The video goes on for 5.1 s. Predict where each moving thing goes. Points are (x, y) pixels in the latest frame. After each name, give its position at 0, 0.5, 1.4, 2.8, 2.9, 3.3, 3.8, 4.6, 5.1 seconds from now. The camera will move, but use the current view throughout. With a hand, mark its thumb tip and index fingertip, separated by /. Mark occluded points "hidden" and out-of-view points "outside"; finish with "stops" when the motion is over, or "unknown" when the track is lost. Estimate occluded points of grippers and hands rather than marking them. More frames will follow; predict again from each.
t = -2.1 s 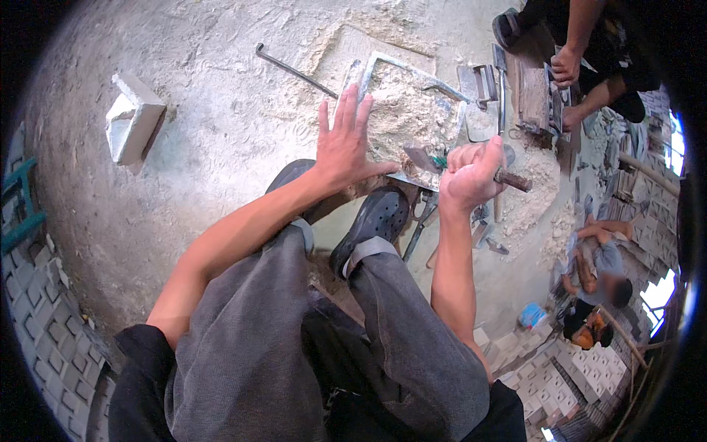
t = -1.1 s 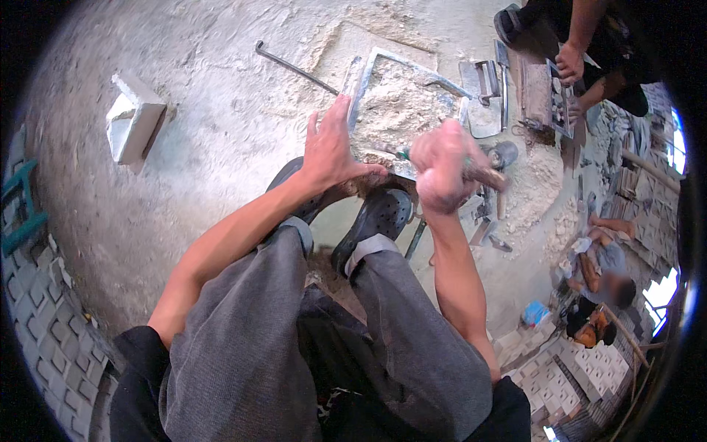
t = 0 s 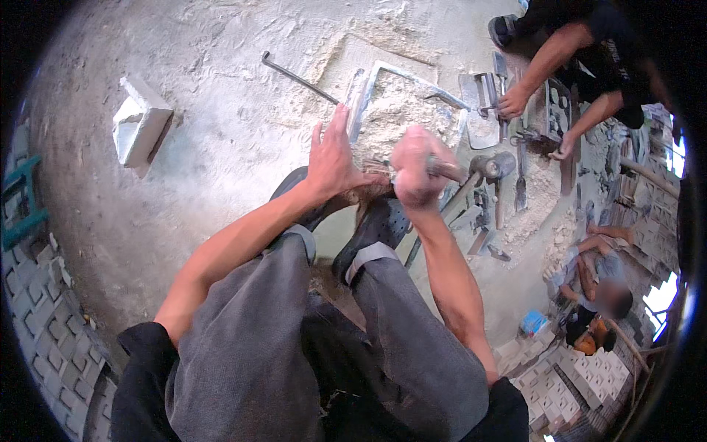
metal chisel with green grip: (418, 169) (401, 161) (447, 170) (433, 165) (424, 172) (403, 173) (394, 168) (398, 178) (389, 186)
left hand: (382, 184)/(343, 110) (378, 179)/(338, 110) (385, 183)/(350, 101) (375, 179)/(344, 107) (374, 176)/(344, 107) (364, 168)/(340, 111) (360, 168)/(335, 111) (356, 172)/(335, 113) (351, 172)/(351, 126)
right hand: (410, 136)/(405, 161) (395, 129)/(389, 149) (461, 128)/(447, 167) (424, 132)/(412, 156) (416, 139)/(408, 159) (393, 142)/(390, 165) (385, 139)/(380, 160) (389, 148)/(383, 168) (382, 157)/(377, 172)

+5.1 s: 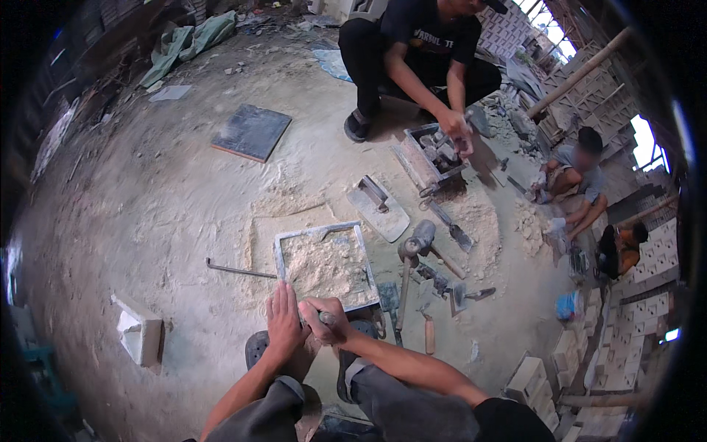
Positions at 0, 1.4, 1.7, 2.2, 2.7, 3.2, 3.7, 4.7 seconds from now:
metal chisel with green grip: (321, 319) (354, 287) (378, 289) (355, 290) (346, 296) (338, 297) (327, 305) (321, 295)
left hand: (309, 319)/(289, 288) (314, 334)/(304, 299) (320, 324)/(281, 281) (336, 316)/(307, 275) (327, 320)/(281, 280) (329, 322)/(278, 282) (326, 319)/(277, 283) (331, 316)/(277, 281)
right hand: (303, 304)/(309, 314) (335, 271)/(340, 290) (367, 268)/(364, 287) (344, 268)/(346, 290) (329, 279)/(335, 301) (323, 281)/(328, 302) (311, 291)/(318, 308) (302, 279)/(311, 297)

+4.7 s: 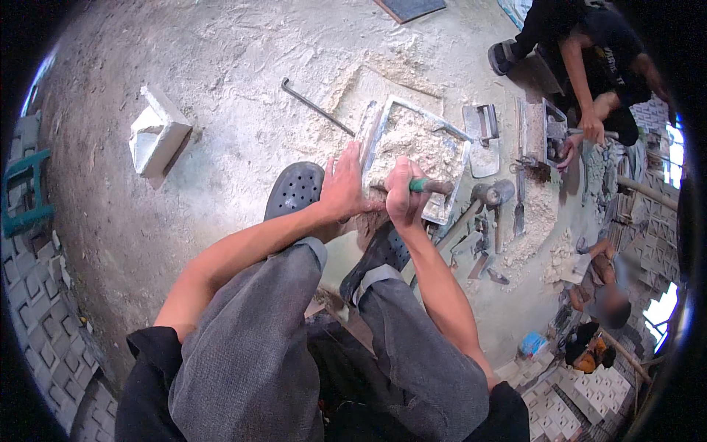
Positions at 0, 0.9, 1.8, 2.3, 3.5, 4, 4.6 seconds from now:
metal chisel with green grip: (409, 186) (453, 194) (421, 195) (442, 185) (459, 202) (421, 199) (426, 205)
right hand: (400, 158)/(394, 181) (454, 161)/(442, 190) (412, 168)/(403, 193) (440, 151)/(427, 182) (466, 169)/(450, 196) (415, 172)/(406, 197) (421, 175)/(411, 202)

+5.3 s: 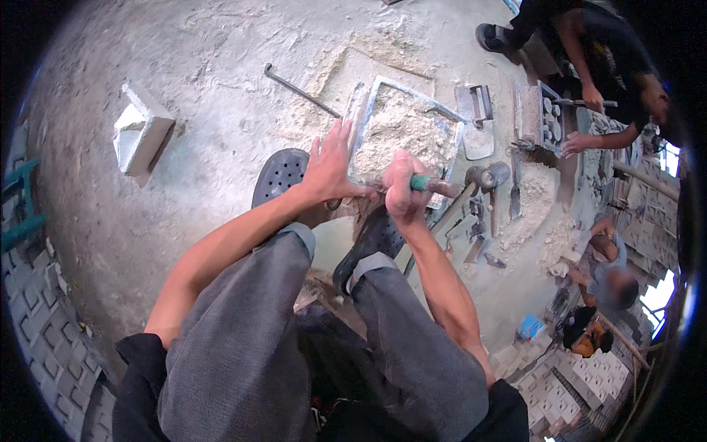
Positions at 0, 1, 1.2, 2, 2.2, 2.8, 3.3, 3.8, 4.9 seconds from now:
metal chisel with green grip: (409, 182) (407, 167) (388, 170) (413, 176) (407, 164) (404, 168) (424, 176) (443, 172) (402, 174)
right hand: (401, 157)/(394, 179) (394, 138)/(388, 162) (380, 144)/(375, 167) (405, 143)/(393, 172) (403, 137)/(396, 163) (399, 136)/(390, 164) (408, 144)/(396, 171) (446, 139)/(432, 166) (389, 144)/(379, 165)

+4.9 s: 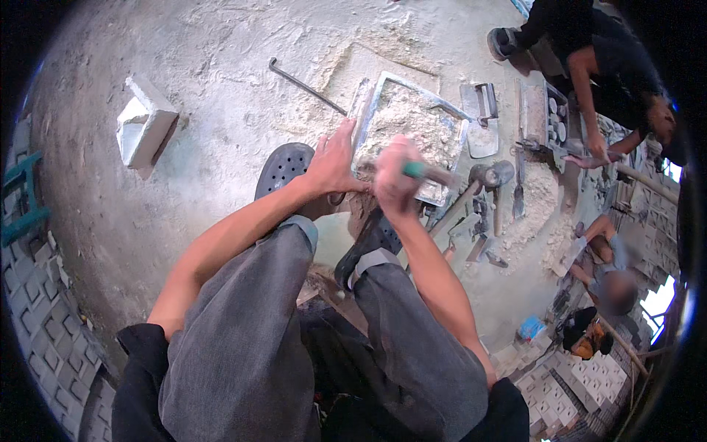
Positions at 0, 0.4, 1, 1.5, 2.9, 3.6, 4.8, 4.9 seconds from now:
metal chisel with green grip: (405, 169) (412, 164) (488, 189) (475, 156) (417, 128) (438, 133) (437, 127) (415, 128)
left hand: (373, 192)/(348, 121) (375, 180)/(348, 105) (388, 207)/(409, 157) (387, 153)/(393, 78) (376, 182)/(355, 103) (387, 167)/(375, 92) (387, 164)/(351, 94) (383, 171)/(350, 98)
right hand: (392, 139)/(383, 160) (407, 132)/(398, 158) (511, 166)/(489, 185) (485, 127)/(474, 148) (404, 114)/(404, 141) (427, 113)/(425, 140) (422, 103)/(420, 130) (401, 106)/(400, 129)

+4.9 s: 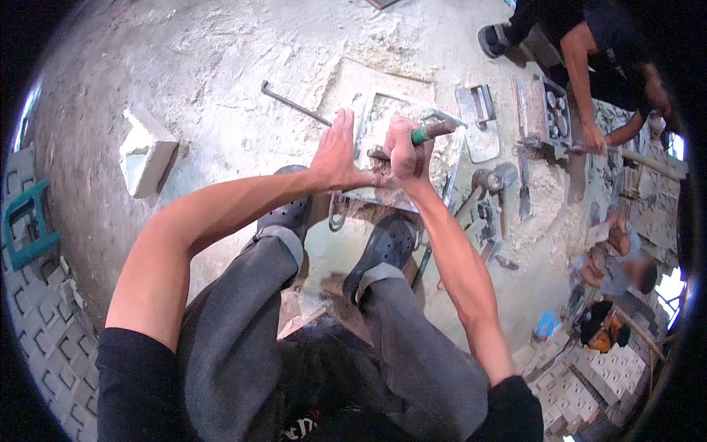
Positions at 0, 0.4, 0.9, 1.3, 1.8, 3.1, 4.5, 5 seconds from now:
metal chisel with green grip: (411, 139) (444, 148) (423, 133) (468, 130) (419, 140) (406, 142) (415, 132) (435, 133)
left hand: (384, 183)/(345, 111) (388, 168)/(376, 89) (381, 185)/(368, 106) (391, 188)/(393, 126) (389, 177)/(355, 105) (382, 191)/(352, 114) (384, 182)/(357, 102) (384, 181)/(359, 101)
right hand: (394, 118)/(396, 142) (436, 116)/(434, 150) (408, 112)/(405, 135) (461, 97)/(459, 126) (412, 114)/(405, 142) (394, 120)/(391, 142) (401, 109)/(397, 133) (418, 108)/(411, 133)

